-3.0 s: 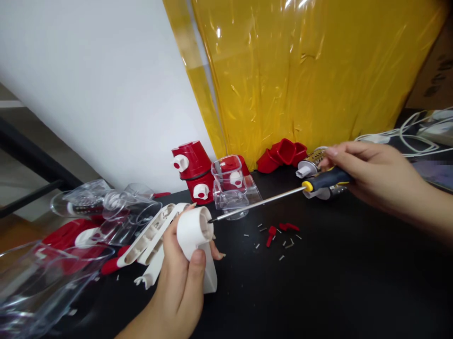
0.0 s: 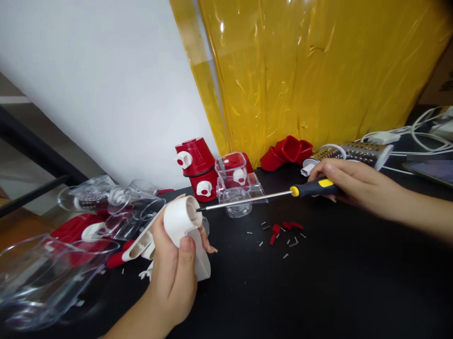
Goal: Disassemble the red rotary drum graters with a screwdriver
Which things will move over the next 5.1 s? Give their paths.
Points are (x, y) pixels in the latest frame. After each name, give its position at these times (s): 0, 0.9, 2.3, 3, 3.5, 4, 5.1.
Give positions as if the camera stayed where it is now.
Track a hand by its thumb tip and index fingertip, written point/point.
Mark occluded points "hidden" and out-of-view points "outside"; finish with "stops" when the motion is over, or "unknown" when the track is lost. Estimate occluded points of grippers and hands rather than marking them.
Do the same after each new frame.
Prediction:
black and yellow screwdriver: (290, 192) (286, 185) (291, 181) stops
white plastic crank handle: hidden (183, 229) (195, 229) (198, 231) stops
right hand: (324, 165)/(311, 182) (326, 170)/(311, 160) (331, 174)/(333, 151) (334, 171)/(340, 149) (334, 163)/(332, 154) (330, 158)/(324, 165) (328, 159)/(321, 165)

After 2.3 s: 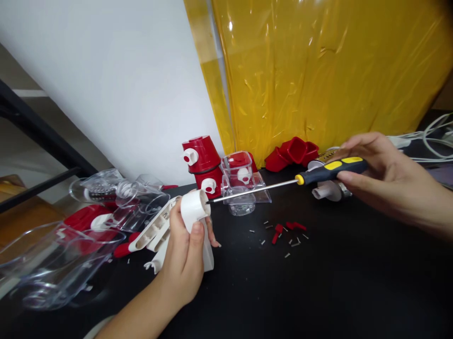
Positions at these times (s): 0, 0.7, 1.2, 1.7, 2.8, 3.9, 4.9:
white plastic crank handle: (200, 224) (202, 226) (201, 225) (203, 226) (204, 227) (205, 229) (208, 232)
left hand: (195, 221)/(199, 204) (196, 222)/(200, 205) (197, 220)/(200, 204) (198, 220)/(203, 206) (201, 221)/(203, 206) (200, 222)/(203, 207) (205, 226)/(207, 205)
right hand: (337, 175)/(340, 153) (340, 172)/(347, 151) (341, 165)/(338, 156) (337, 160)/(330, 167) (334, 160)/(327, 166) (334, 153)/(321, 171) (358, 134)/(328, 159)

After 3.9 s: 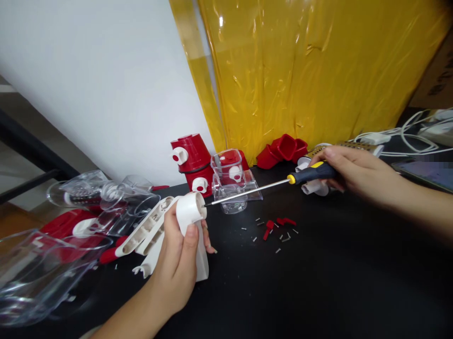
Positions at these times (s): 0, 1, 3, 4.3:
black and yellow screwdriver: (287, 181) (291, 176) (292, 176) (298, 181)
right hand: (321, 149)/(309, 167) (342, 131)/(315, 155) (335, 160)/(328, 149) (323, 152)/(332, 159)

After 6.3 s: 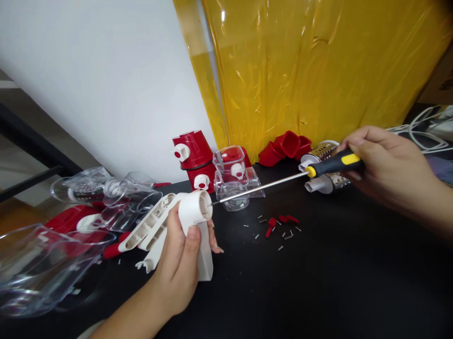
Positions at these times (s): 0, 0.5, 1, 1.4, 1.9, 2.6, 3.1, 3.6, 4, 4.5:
black and yellow screwdriver: (306, 173) (307, 173) (307, 173) (306, 172) (299, 169) (296, 171) (296, 170) (295, 171) stops
right hand: (337, 141)/(345, 153) (336, 141)/(346, 153) (336, 142)/(345, 153) (343, 140)/(346, 152) (343, 147)/(337, 141) (346, 158)/(337, 141) (341, 153)/(338, 140) (338, 154)/(336, 145) (333, 144)/(325, 153) (329, 150)/(324, 155)

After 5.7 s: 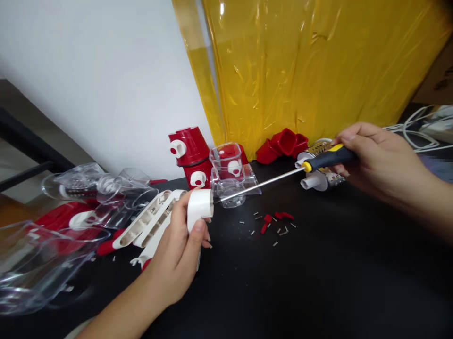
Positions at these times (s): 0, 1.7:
black and yellow screwdriver: (303, 168) (310, 178)
left hand: (199, 220)/(199, 195) (223, 230)/(208, 200)

